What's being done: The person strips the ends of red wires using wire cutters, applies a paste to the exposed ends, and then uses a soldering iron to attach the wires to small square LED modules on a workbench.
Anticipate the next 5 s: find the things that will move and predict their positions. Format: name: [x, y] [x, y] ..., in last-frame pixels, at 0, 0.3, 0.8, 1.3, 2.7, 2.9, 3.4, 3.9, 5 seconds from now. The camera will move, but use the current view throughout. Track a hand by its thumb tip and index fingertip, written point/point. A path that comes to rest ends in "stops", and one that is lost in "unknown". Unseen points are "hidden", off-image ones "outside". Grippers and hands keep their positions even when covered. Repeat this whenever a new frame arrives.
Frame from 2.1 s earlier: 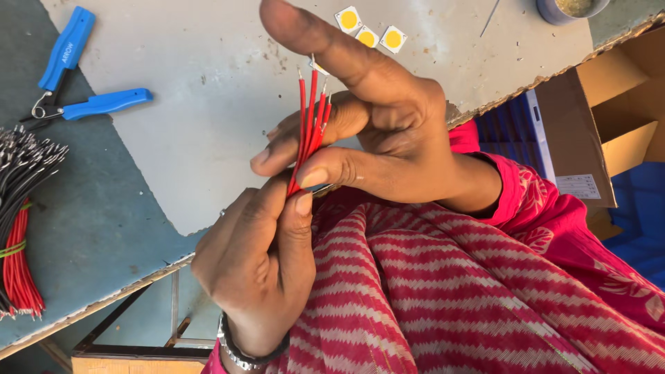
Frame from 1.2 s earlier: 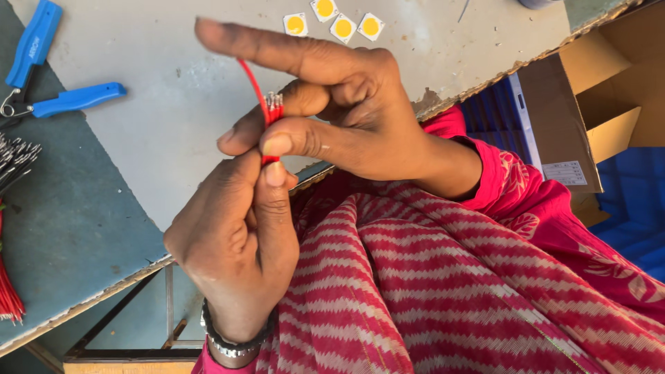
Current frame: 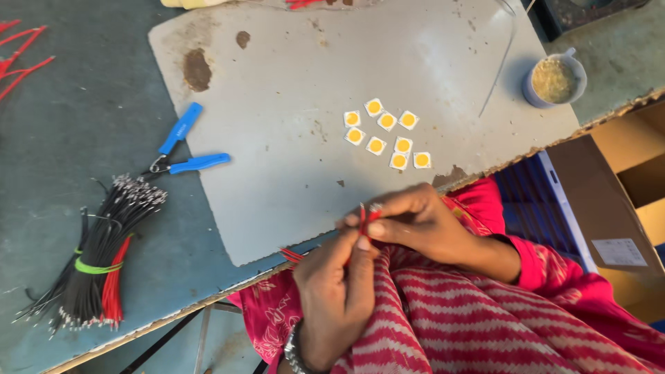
small bunch of red wires: [366, 224] [392, 227] [416, 196] [418, 194] [406, 196] [407, 201] [398, 200] [393, 202] [356, 224]
left hand: [361, 240]/[368, 233] [393, 240]/[399, 236] [416, 206]/[418, 211] [417, 206]/[415, 210] [412, 203]/[414, 199] [413, 206]/[418, 201] [402, 208]/[403, 207] [398, 208]/[400, 202] [354, 224]/[346, 206]
right hand: [370, 227]/[351, 221] [399, 230]/[387, 222] [422, 197]/[409, 194] [423, 195]/[409, 192] [421, 192]/[406, 185] [418, 197]/[405, 186] [411, 196]/[398, 190] [403, 194]/[394, 193] [366, 235]/[352, 229]

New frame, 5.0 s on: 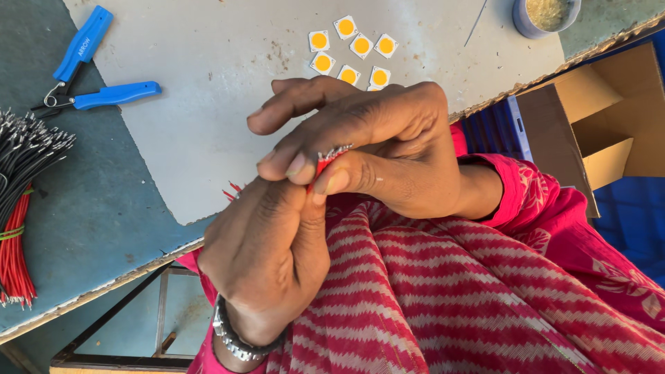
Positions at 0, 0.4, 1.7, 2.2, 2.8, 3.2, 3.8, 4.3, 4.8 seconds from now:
small bunch of red wires: [317, 175] [306, 187] [212, 227] [269, 200] [319, 170] stops
blue-handled wire cutters: [85, 79] [85, 79] [80, 68] [191, 29] [391, 181] [383, 189] [384, 187] [386, 186] [388, 181]
left hand: [315, 176]/[303, 152] [309, 200]/[288, 174] [214, 240]/[219, 225] [268, 213]/[278, 210] [330, 168]/[330, 173] [341, 171]/[344, 167] stops
right hand: [331, 188]/[312, 181] [321, 204]/[285, 152] [129, 124]/[25, 38] [198, 69]/outside [400, 218]/[364, 176] [398, 221]/[357, 186] [391, 217]/[359, 184] [393, 213]/[362, 192] [406, 213]/[361, 178]

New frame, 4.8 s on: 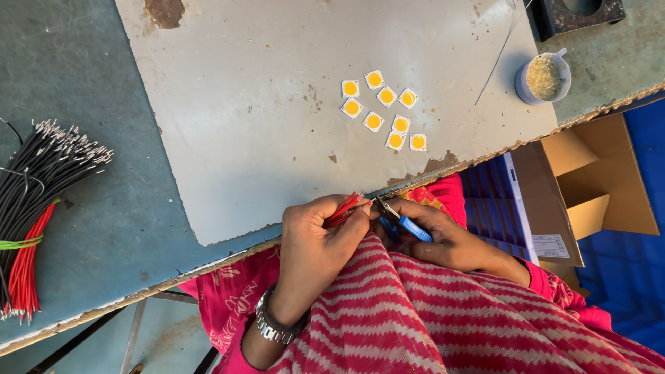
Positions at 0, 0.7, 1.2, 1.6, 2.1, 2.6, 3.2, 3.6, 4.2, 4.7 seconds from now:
left hand: [361, 211]/[364, 208] [359, 212]/[361, 201] [358, 213]/[361, 204] [354, 196]/[351, 187] [351, 202]/[356, 195] [350, 203]/[357, 192] [350, 202]/[357, 191] [351, 203]/[358, 192] [353, 207]/[359, 196] [353, 209]/[360, 199]
right hand: [414, 253]/[373, 216] [417, 249]/[375, 217] [411, 247]/[376, 223] [423, 243]/[380, 212] [417, 245]/[370, 210] [408, 244]/[368, 212] [407, 244]/[368, 215] [404, 244]/[369, 216] [412, 246]/[371, 212] [413, 243]/[371, 215]

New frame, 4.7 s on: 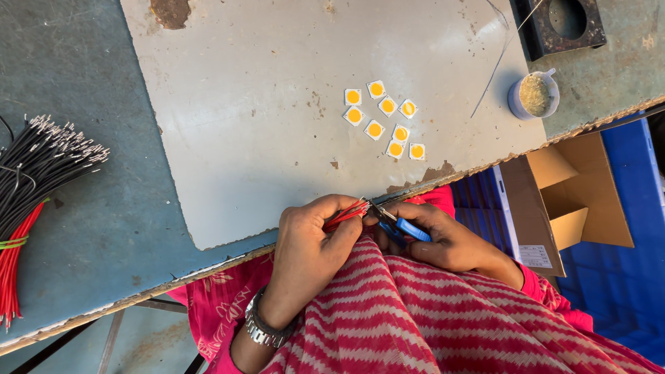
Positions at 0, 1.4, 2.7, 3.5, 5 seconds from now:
left hand: [355, 217]/[362, 208] [357, 200]/[356, 196] [363, 200]/[361, 194] [362, 202]/[363, 196] [363, 207]/[365, 195]
right hand: [410, 252]/[370, 224] [424, 256]/[375, 224] [417, 251]/[371, 219] stops

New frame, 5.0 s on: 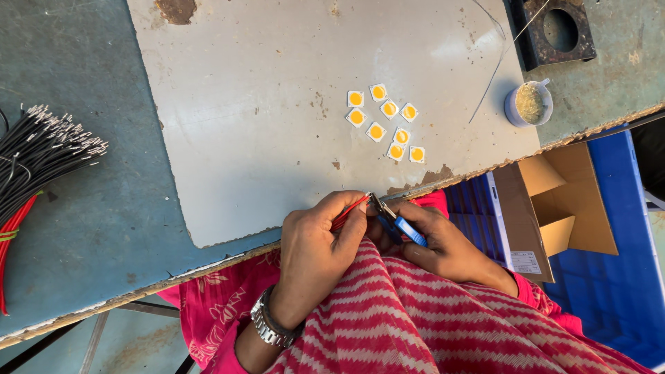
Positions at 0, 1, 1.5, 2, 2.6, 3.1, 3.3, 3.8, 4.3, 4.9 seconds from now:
small bunch of red wires: [348, 211] [350, 212] [357, 211] [360, 212] [366, 212] [366, 212] [352, 208] [343, 210] [347, 202] [342, 198]
blue-handled wire cutters: [395, 222] [398, 226] [397, 223] [398, 223] [403, 223] [404, 224] [400, 227] [410, 227] [394, 228] [393, 219]
left hand: [361, 209]/[363, 197] [362, 205]/[367, 190] [363, 211]/[367, 192] [367, 213]/[370, 192] [369, 216]/[373, 194] [367, 218]/[371, 198] [361, 209]/[363, 181] [355, 206]/[346, 200] [353, 200]/[349, 197] [346, 193]/[342, 196]
right hand: [407, 253]/[372, 217] [412, 253]/[373, 218] [412, 251]/[372, 216] [416, 252]/[377, 214] [417, 251]/[381, 214] [414, 250]/[379, 223] [413, 252]/[378, 225] [427, 259]/[384, 221] [407, 255]/[368, 220] [409, 250]/[369, 213]

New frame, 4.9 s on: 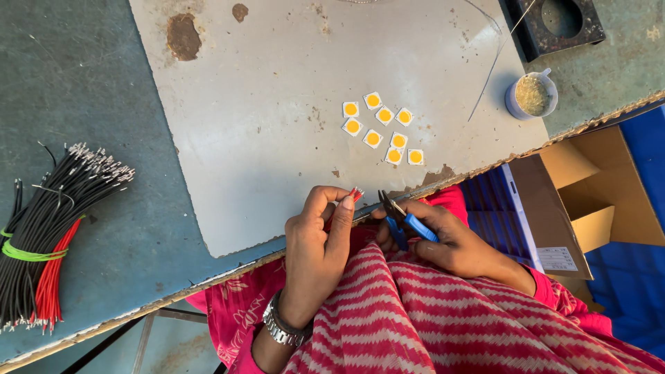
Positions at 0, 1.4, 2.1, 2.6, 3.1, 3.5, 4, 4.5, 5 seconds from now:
small bunch of red wires: [347, 204] [354, 213] [351, 221] [354, 217] [351, 219] [352, 219] [352, 219] [344, 210] [339, 206]
left hand: [350, 199]/[347, 202] [366, 210]/[365, 200] [363, 215]/[365, 204] [364, 213]/[365, 201] [365, 214]/[365, 202] [364, 215]/[365, 201] [364, 215]/[365, 202] [352, 206]/[353, 204] [344, 206]/[346, 205]

